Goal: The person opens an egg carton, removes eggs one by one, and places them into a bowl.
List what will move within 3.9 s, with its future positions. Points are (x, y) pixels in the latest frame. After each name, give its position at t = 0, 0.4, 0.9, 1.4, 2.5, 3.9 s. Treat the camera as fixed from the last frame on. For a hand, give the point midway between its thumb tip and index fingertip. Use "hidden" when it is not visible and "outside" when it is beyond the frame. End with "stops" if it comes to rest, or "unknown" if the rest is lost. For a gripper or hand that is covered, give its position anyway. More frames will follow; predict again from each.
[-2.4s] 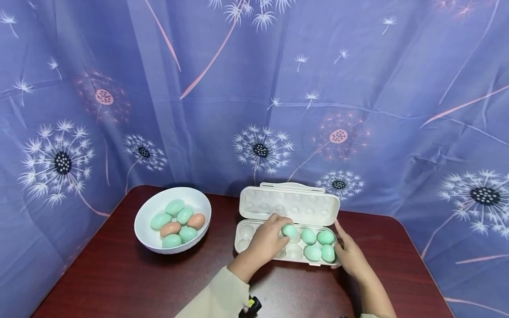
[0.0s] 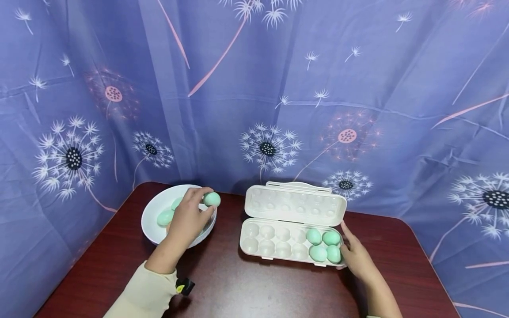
mint green egg: (212, 200) (202, 199) (201, 201) (203, 202) (205, 204) hidden
left hand: (216, 199) (208, 199) (205, 199) (207, 200) (209, 202) (232, 196)

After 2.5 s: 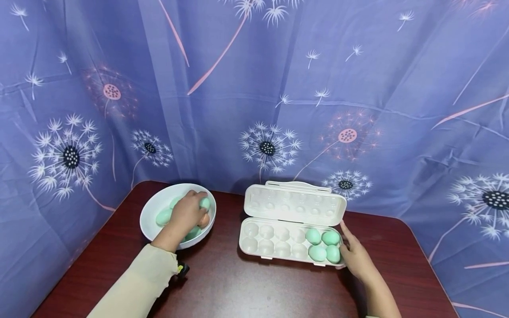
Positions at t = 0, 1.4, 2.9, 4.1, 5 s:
left hand: (208, 201) (231, 196) (285, 229) (319, 251) (325, 252)

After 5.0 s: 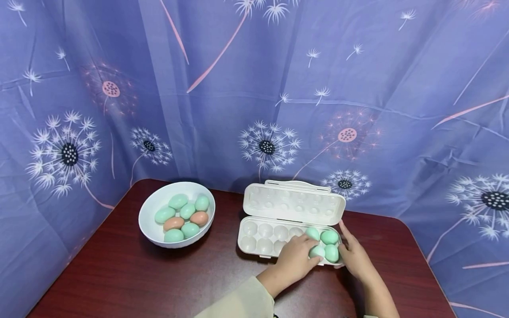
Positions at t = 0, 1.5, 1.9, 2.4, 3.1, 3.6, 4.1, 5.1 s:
mint green egg: (317, 253) (318, 249) (318, 247) (315, 244) (295, 236) (269, 221) (249, 211) (207, 205)
left hand: (323, 252) (323, 247) (322, 245) (319, 241) (300, 233) (275, 220) (254, 210) (211, 204)

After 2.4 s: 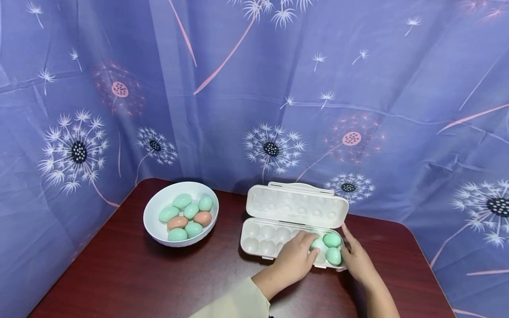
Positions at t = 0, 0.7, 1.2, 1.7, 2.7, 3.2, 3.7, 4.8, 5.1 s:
mint green egg: (317, 246) (298, 238) (272, 223) (253, 212) (211, 205) (191, 210) (179, 213) (170, 221) (166, 225)
left hand: (322, 243) (303, 234) (278, 221) (258, 211) (215, 204) (195, 210) (185, 212) (176, 223) (170, 225)

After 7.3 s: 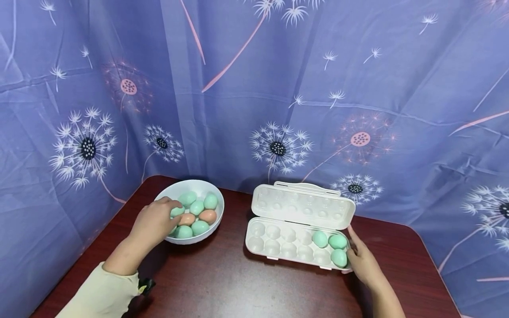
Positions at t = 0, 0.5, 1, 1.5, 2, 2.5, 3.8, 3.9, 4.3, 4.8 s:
left hand: (184, 213) (205, 205) (235, 208) (259, 210) (279, 216) (296, 225) (327, 239) stops

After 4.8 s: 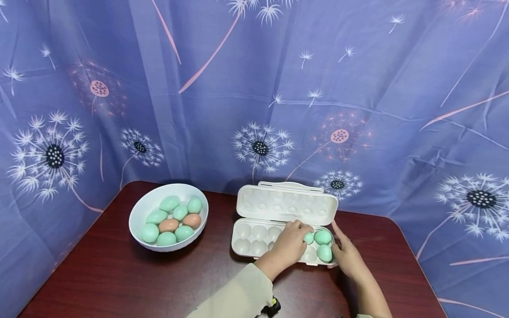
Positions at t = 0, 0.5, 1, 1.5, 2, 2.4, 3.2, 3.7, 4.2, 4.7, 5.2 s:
mint green egg: (308, 238) (308, 237) (307, 233) (308, 231) (302, 226) (294, 220) (274, 216) (258, 211) (238, 204) (217, 198) (199, 195)
left hand: (312, 237) (312, 237) (314, 233) (315, 230) (309, 226) (301, 220) (281, 216) (264, 211) (244, 203) (223, 197) (204, 195)

